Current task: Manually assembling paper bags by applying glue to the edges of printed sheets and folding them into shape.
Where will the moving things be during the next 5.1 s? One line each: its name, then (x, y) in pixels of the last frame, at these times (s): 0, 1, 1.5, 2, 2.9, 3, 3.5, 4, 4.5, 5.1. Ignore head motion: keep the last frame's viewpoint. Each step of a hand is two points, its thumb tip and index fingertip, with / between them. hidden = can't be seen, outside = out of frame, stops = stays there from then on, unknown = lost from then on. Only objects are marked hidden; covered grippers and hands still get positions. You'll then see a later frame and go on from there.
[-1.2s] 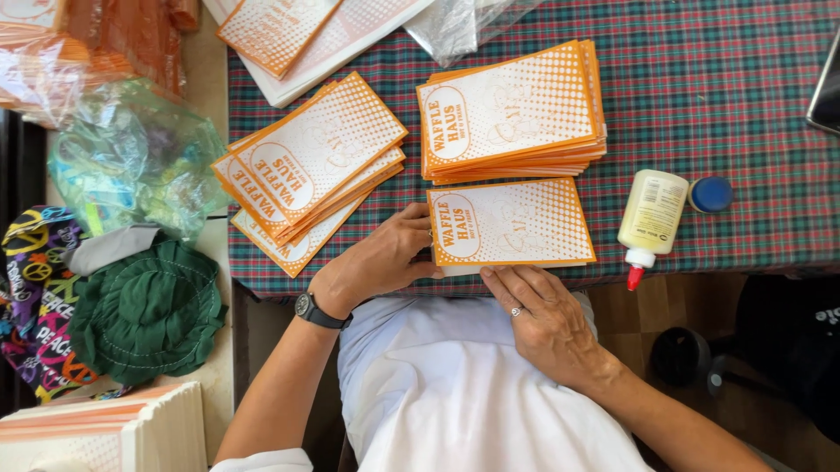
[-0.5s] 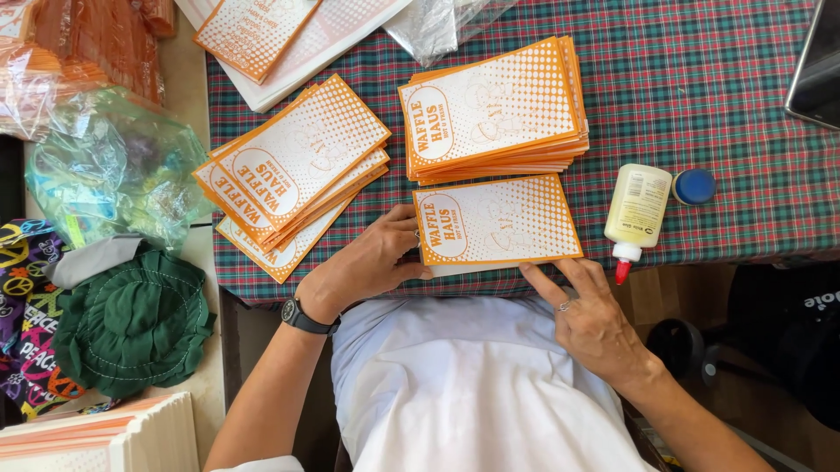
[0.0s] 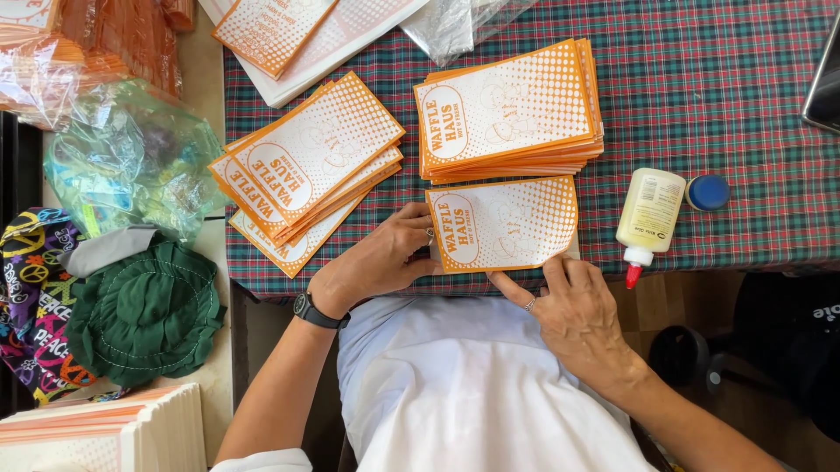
orange and white printed paper bag sheet: (503, 226) (510, 220) (510, 220) (509, 221) (510, 222) (511, 226) (512, 213) (517, 203) (514, 197) (512, 198)
glue bottle with red nozzle: (650, 216) (650, 216) (650, 216) (650, 216) (650, 216) (650, 216) (650, 216) (699, 195) (657, 190) (664, 234)
left hand: (459, 275)/(448, 256) (472, 275)/(452, 247) (470, 267)/(464, 235) (470, 275)/(461, 238) (457, 265)/(460, 236) (452, 262)/(428, 254) (449, 255)/(486, 204) (543, 234)/(546, 175) (561, 262)/(536, 181) (559, 286)/(542, 184)
right hand: (550, 284)/(491, 268) (569, 291)/(521, 266) (605, 287)/(586, 255) (520, 289)/(489, 274) (508, 293)/(472, 272) (545, 304)/(515, 268) (674, 231)/(692, 203) (679, 209)/(725, 183) (636, 199)/(679, 186) (647, 249)/(679, 223)

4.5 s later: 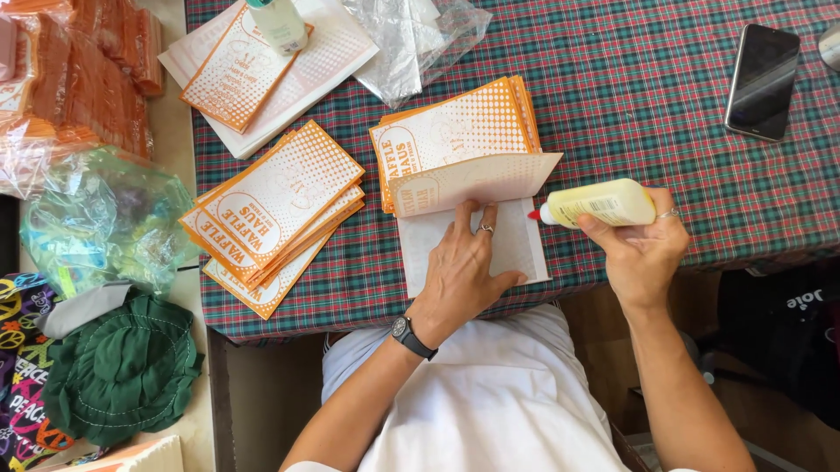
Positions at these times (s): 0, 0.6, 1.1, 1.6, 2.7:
orange and white printed paper bag sheet: (472, 223) (470, 223) (470, 223) (471, 218) (472, 247)
glue bottle with red nozzle: (597, 206) (610, 245) (618, 258) (505, 281) (612, 231)
left hand: (523, 280)/(491, 206) (524, 302)/(496, 209) (513, 275)/(491, 216) (478, 236)/(475, 246) (440, 299)/(441, 298)
right hand: (581, 216)/(617, 201) (598, 260)/(622, 234) (605, 273)/(637, 252) (487, 295)/(512, 270) (620, 223)/(628, 218)

